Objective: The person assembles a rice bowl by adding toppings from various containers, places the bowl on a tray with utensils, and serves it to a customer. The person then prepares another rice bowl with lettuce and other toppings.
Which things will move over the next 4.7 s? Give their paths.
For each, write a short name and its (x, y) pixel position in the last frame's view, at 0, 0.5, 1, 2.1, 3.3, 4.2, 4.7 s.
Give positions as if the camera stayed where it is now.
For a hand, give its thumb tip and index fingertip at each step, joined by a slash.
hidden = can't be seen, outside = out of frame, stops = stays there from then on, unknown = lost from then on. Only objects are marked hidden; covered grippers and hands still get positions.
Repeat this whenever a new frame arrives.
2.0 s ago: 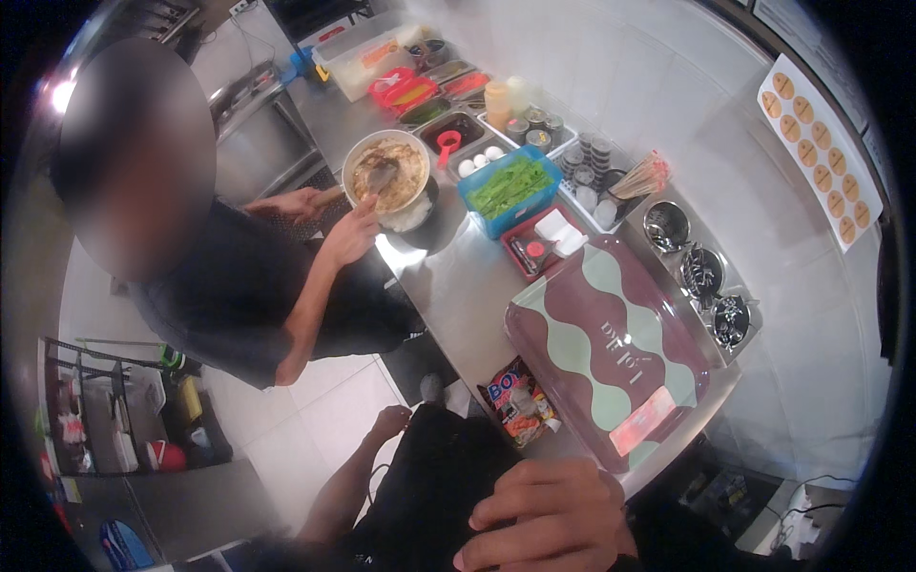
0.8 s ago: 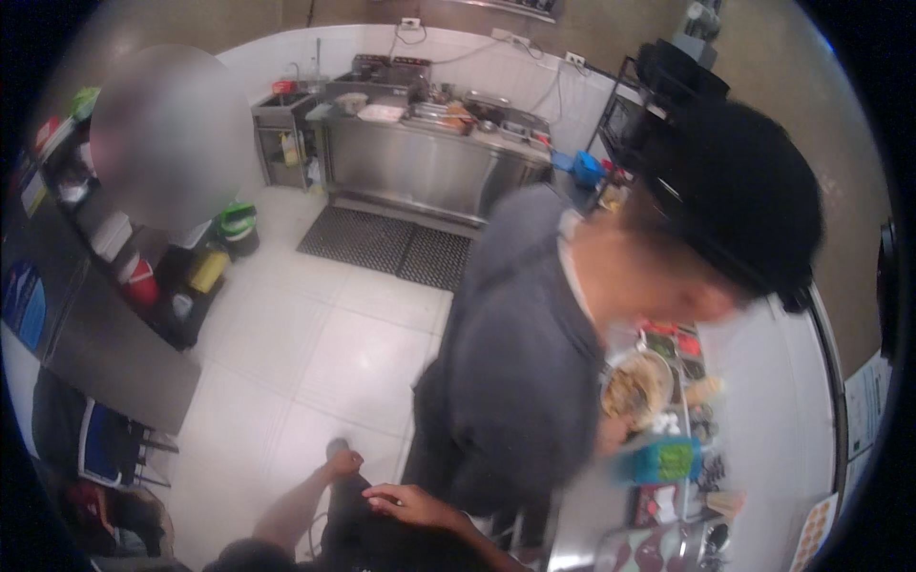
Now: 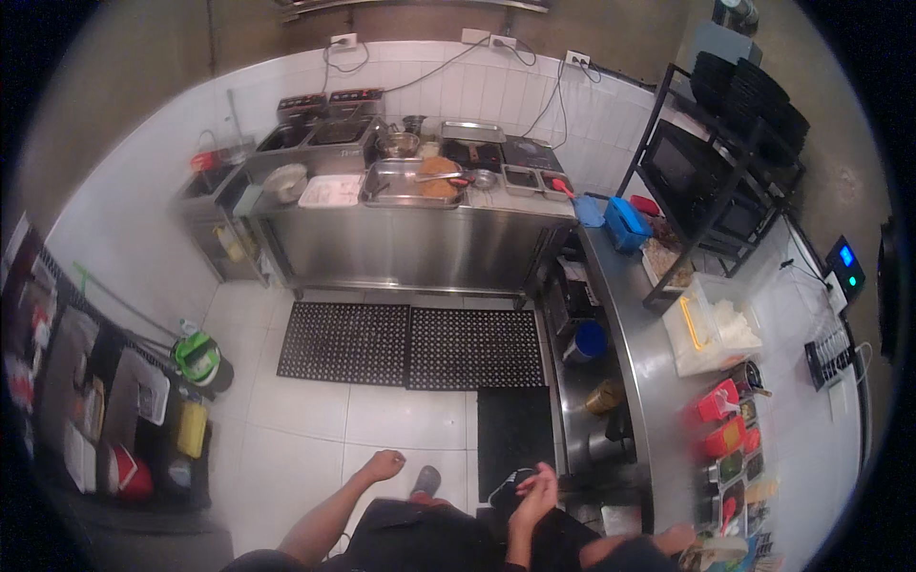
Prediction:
shallow rectangular metal tray: (472, 132) (472, 132) (472, 132) (491, 123) (457, 128) (450, 143) (463, 168)
small cream frying pan with wooden handle: (474, 152) (474, 152) (474, 152) (474, 152) hidden (533, 146) (532, 145)
left hand: (404, 463)/(403, 459) (433, 238)/(435, 236) (437, 141)/(432, 146) (456, 127)/(456, 131) (414, 132)/(409, 134) (422, 160)/(419, 160) (426, 174)/(424, 174)
right hand: (543, 471)/(536, 465) (562, 257)/(558, 256) (522, 154)/(520, 154) (528, 138)/(527, 142) (475, 171)/(484, 175) (545, 177)/(551, 179) (546, 176)/(550, 177)

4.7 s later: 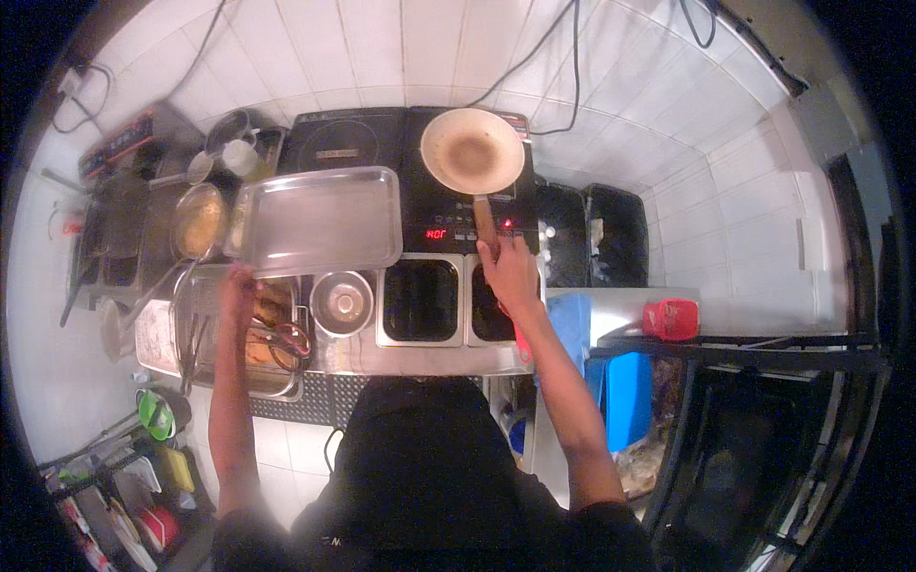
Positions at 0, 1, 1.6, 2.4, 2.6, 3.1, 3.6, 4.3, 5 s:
red plastic measuring scoop: (521, 340) (521, 340) (506, 304) (499, 311) (508, 314) (517, 276) (459, 141) (476, 301) (480, 327)
left hand: (248, 268)/(246, 266) (454, 267)/(460, 245) (505, 360)/(509, 336) (469, 318)/(472, 313) (476, 308)/(474, 306) (468, 278)/(471, 286) (433, 164)/(432, 155) (460, 328)/(459, 323) (476, 343)/(473, 335)
right hand: (490, 246)/(504, 238) (556, 271)/(551, 241) (520, 358)/(511, 358) (546, 379)/(537, 373) (546, 382)/(540, 374) (563, 363)/(557, 355) (562, 373)/(557, 367) (565, 384)/(567, 375) (569, 376)/(573, 366)

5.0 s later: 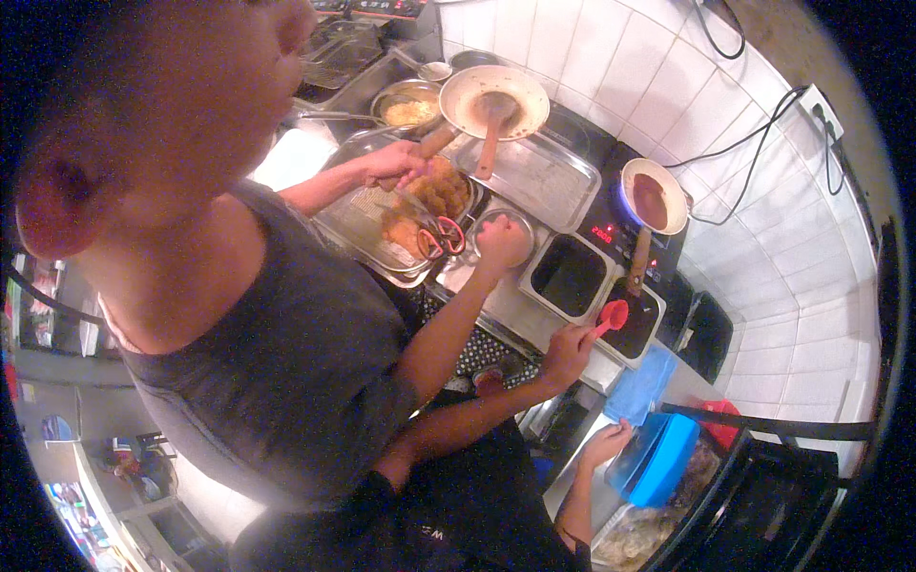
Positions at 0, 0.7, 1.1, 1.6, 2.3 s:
red plastic measuring scoop: (611, 316) (572, 274) (559, 260) (558, 278) (572, 269)
left hand: (593, 333)/(592, 328) (555, 303)/(555, 300) (541, 288)/(540, 279) (536, 282)/(535, 283) (542, 280)/(540, 294)

